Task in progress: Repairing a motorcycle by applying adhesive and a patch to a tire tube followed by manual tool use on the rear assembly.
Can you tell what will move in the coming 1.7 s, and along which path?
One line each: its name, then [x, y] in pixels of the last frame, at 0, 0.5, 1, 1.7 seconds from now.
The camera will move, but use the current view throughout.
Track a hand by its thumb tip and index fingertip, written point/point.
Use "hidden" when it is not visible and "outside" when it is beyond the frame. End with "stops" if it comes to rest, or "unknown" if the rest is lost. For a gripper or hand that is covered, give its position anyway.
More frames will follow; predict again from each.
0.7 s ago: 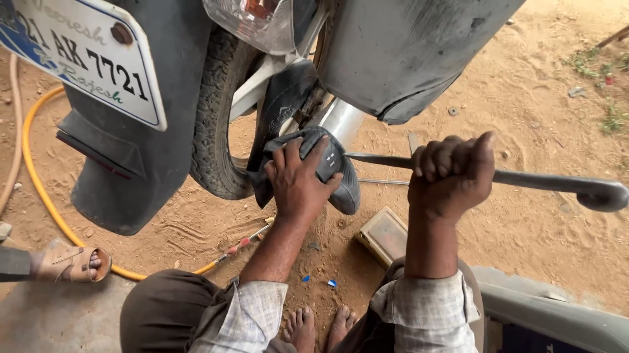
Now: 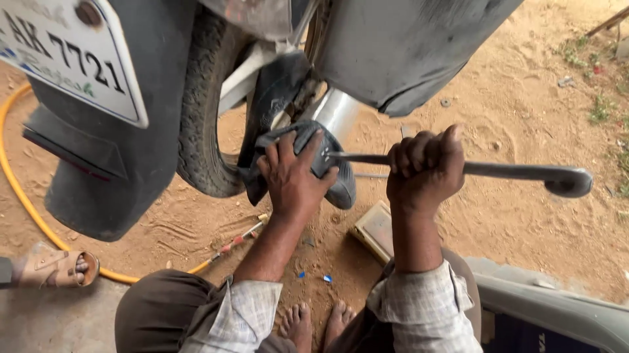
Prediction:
long metal tire lever: [462, 168] [475, 160] [463, 165] [449, 162]
right hand: [462, 127]/[438, 164] [497, 124]/[464, 159] [479, 126]/[449, 160] [465, 128]/[441, 156]

